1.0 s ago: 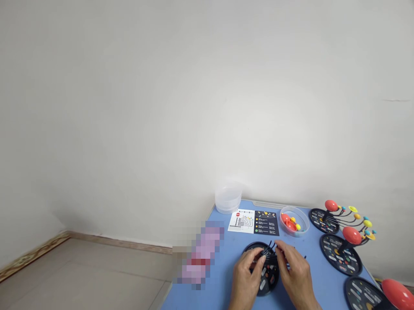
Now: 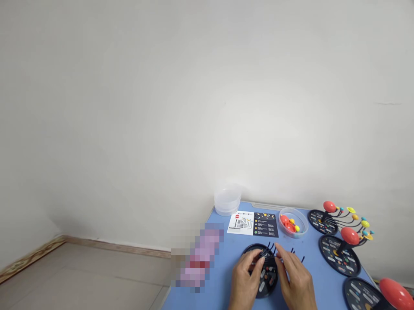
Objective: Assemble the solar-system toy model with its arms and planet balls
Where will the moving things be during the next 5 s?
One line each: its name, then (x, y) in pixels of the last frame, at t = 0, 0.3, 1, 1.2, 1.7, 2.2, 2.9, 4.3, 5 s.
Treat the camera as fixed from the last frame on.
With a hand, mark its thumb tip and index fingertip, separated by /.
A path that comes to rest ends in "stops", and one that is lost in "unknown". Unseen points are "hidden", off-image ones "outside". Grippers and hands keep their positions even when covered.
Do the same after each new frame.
red plastic sun half-shell: (284, 220) (284, 220) (284, 220) (284, 220) (284, 220) (284, 220) (282, 217) (274, 229) (266, 237)
red plastic sun half-shell: (290, 227) (290, 227) (290, 227) (290, 227) (290, 227) (290, 227) (286, 221) (286, 241) (286, 236)
left hand: (262, 256)/(263, 252) (263, 256)/(263, 252) (263, 256)/(263, 251) (264, 257)/(264, 251) (258, 253)/(259, 252) (262, 223)/(261, 224) (254, 222)/(256, 226) (267, 231)/(276, 222) (265, 237)/(263, 225)
right hand: (280, 262)/(274, 244) (279, 265)/(275, 246) (277, 281)/(271, 264) (277, 278)/(273, 257) (319, 249)/(309, 241) (288, 221)/(293, 224) (285, 216)/(288, 213) (278, 219)/(267, 234) (292, 229)/(278, 216)

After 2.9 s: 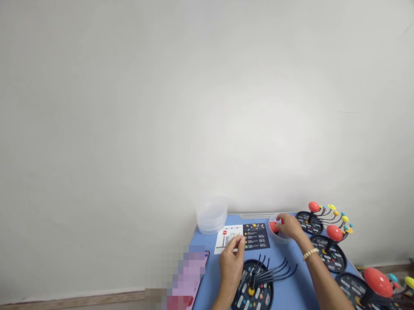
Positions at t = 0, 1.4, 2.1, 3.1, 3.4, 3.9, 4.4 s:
red plastic sun half-shell: (273, 226) (268, 246) (262, 258) (273, 271) (275, 275) (273, 277) (274, 280)
red plastic sun half-shell: (277, 229) (282, 259) (284, 254) (288, 263) (289, 266) (287, 267) (287, 275)
left hand: (245, 238)/(247, 241) (261, 247)/(268, 234) (258, 255)/(255, 241) (267, 263)/(267, 248) (271, 266)/(270, 250) (272, 264)/(272, 252) (273, 266)/(272, 255)
right hand: (276, 224)/(278, 220) (270, 232)/(260, 249) (285, 240)/(270, 228) (281, 275)/(280, 243) (281, 275)/(281, 246) (281, 276)/(281, 246) (279, 279)/(278, 254)

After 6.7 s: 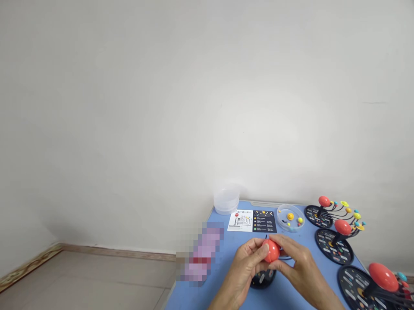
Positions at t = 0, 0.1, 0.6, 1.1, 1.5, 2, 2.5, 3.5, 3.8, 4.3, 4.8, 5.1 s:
red plastic sun half-shell: (268, 251) (269, 251) (267, 251) (264, 246) (267, 230) (272, 215) (271, 220) (265, 217) (268, 217) (267, 223) stops
red plastic sun half-shell: (274, 251) (274, 252) (272, 252) (270, 246) (272, 228) (276, 213) (275, 219) (269, 216) (272, 217) (272, 223) (272, 225) (275, 224)
left hand: (270, 243)/(273, 246) (270, 242)/(273, 246) (267, 242)/(269, 244) (262, 237)/(268, 235) (264, 220)/(271, 230) (273, 208)/(274, 217) (270, 213)/(274, 223) (262, 211)/(270, 212) (263, 209)/(274, 213) (266, 222)/(270, 215) (266, 225)/(269, 219) (265, 223)/(269, 221)
right hand: (270, 262)/(266, 238) (271, 261)/(266, 237) (269, 262)/(263, 238) (266, 256)/(266, 233) (268, 238)/(267, 219) (273, 222)/(273, 205) (272, 228)/(273, 210) (274, 228)/(272, 212) (275, 225)/(274, 212) (270, 232)/(273, 216) (268, 237)/(274, 216) (272, 235)/(272, 216)

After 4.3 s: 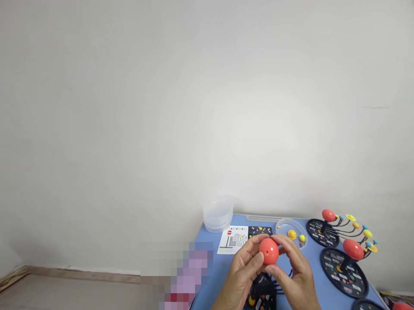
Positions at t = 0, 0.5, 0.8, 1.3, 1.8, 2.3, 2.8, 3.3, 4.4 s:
red plastic sun half-shell: (266, 251) (266, 256) (269, 253) (269, 258) (258, 270) (257, 275) (256, 275) (257, 275) (261, 266)
red plastic sun half-shell: (272, 251) (272, 256) (276, 253) (276, 258) (265, 270) (263, 275) (262, 275) (263, 274) (267, 265)
left hand: (264, 251)/(269, 240) (265, 256)/(268, 246) (263, 255)/(269, 249) (255, 286)/(257, 274) (259, 283)/(261, 289) (260, 282)/(262, 286) (259, 281)/(260, 287) (259, 281)/(262, 283) (257, 284)/(263, 283)
right hand: (269, 263)/(273, 241) (268, 272)/(274, 242) (272, 269)/(272, 239) (279, 265)/(269, 243) (262, 283)/(256, 256) (260, 288)/(253, 264) (261, 287)/(251, 264) (263, 286)/(252, 264) (267, 265)/(259, 251)

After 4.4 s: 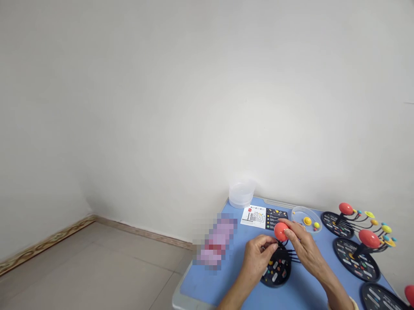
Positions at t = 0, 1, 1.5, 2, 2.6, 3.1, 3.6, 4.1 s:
red plastic sun half-shell: (285, 232) (282, 234) (281, 237) stops
right hand: (286, 231)/(278, 222) (280, 240)/(276, 226) (280, 247)/(274, 233) (280, 248)/(275, 230) stops

